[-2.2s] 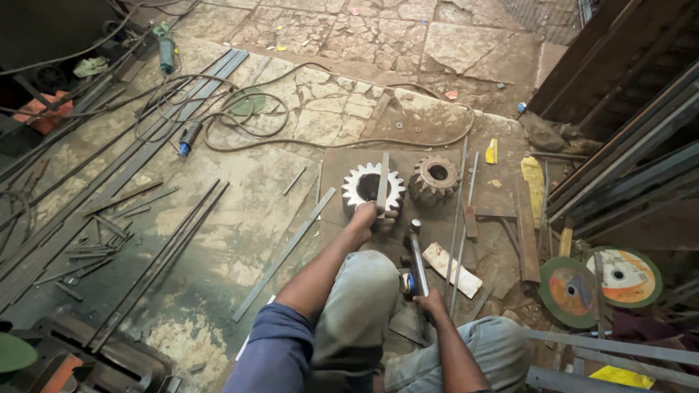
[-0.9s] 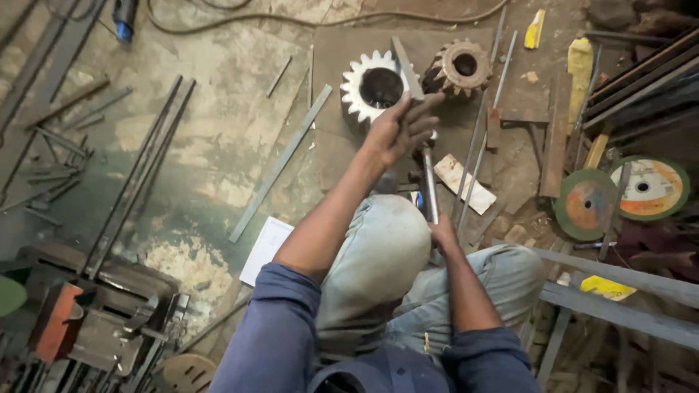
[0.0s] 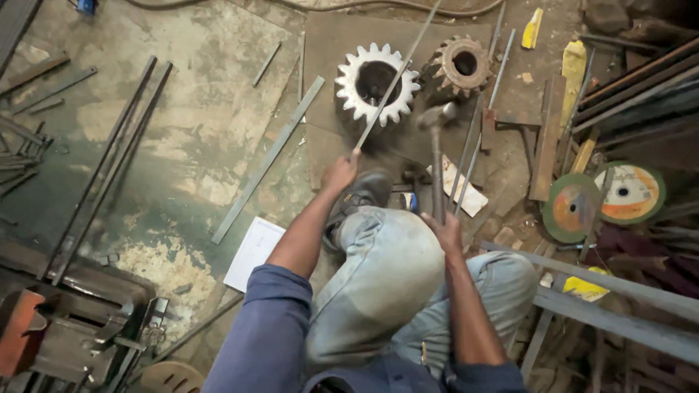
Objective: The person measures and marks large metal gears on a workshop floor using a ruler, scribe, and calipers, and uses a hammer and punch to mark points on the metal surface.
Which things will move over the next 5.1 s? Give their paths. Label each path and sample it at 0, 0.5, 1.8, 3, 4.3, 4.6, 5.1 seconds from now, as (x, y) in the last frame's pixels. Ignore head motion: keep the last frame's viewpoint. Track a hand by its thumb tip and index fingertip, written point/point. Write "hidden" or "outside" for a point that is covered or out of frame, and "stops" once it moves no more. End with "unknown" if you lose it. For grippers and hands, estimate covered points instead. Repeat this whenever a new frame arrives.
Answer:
flat steel strip: (398, 76) (398, 83) (391, 87) (381, 90) (395, 89) (421, 82) (437, 73)
large steel-handled hammer: (437, 164) (454, 108) (422, 165) (414, 174) (419, 156) (417, 173) (419, 183)
left hand: (357, 150)/(350, 160) (358, 145)/(355, 154) (376, 141)/(387, 137) (368, 146)/(369, 143) (375, 147)/(383, 139) (410, 105)/(432, 106) (436, 85)/(454, 104)
right hand: (428, 213)/(430, 218) (447, 158)/(447, 158) (428, 199)/(431, 208) (420, 203)/(417, 217) (421, 195)/(420, 208) (418, 203)/(412, 218) (420, 203)/(418, 224)

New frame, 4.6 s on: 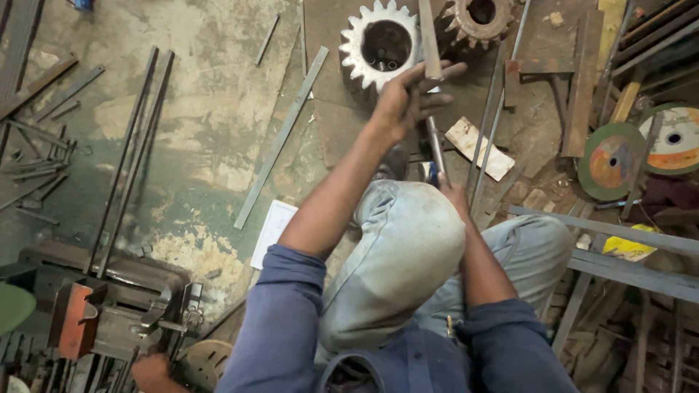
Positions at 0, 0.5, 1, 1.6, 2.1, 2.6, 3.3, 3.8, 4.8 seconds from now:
flat steel strip: (429, 38) (447, 26) (423, 58) (386, 93) (370, 128) (366, 131) (313, 114) (289, 120) (298, 125)
flat steel strip: (282, 138) (282, 138) (282, 138) (282, 138) (282, 138) (282, 138) (282, 138) (285, 98) (291, 112)
large steel-handled hammer: (435, 142) (438, 152) (436, 145) (474, 87) (447, 75) (443, 136) (460, 143) (449, 147) (452, 148)
left hand: (420, 67)/(444, 65) (446, 40)/(469, 59) (422, 87)/(431, 86) (333, 195)/(339, 168) (317, 225)/(320, 200) (312, 235)/(312, 208) (299, 194)/(286, 189) (260, 176)/(249, 174) (268, 189)/(260, 181)
right hand: (438, 173)/(433, 190) (441, 173)/(439, 195) (441, 173)/(434, 192) (469, 149)/(459, 164) (454, 127)/(450, 143) (440, 163)/(443, 183) (462, 174)/(464, 160) (440, 201)/(433, 194) (424, 179)/(424, 160)

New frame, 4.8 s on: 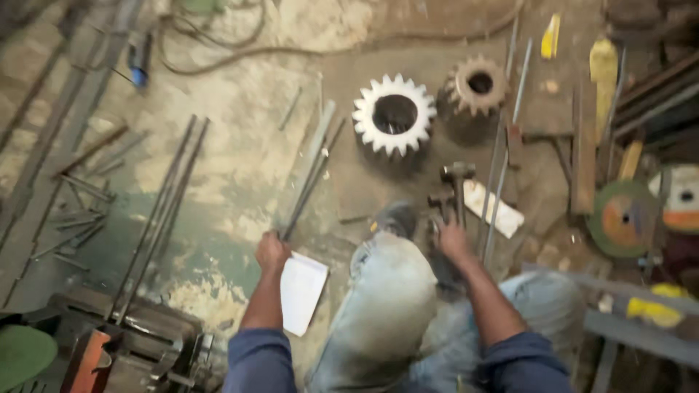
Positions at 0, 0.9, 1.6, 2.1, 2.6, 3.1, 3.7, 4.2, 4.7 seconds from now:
flat steel strip: (312, 180) (330, 198) (574, 297) (562, 338) (539, 258) (543, 223) (585, 304) hidden hidden
flat steel strip: (307, 167) (326, 186) (547, 231) (541, 262) (530, 242) (544, 240) (559, 311) outside hidden
large steel-handled hammer: (459, 202) (458, 217) stops
blue and white tape measure: hidden (475, 217) (502, 321) (561, 349) (562, 303) (538, 283) (541, 362) hidden hidden
left hand: (283, 240)/(276, 232) (333, 262)/(319, 256) (375, 302)/(364, 263) (424, 377)/(430, 322) (414, 262)/(417, 226) (421, 221)/(417, 206) (479, 350)/(454, 338) unknown
right hand: (432, 232)/(432, 214) (478, 225)/(486, 213) (538, 295)/(529, 233) (638, 332)/(605, 294) (645, 262)/(611, 237) (563, 248)/(535, 240) (551, 287)/(524, 302) unknown

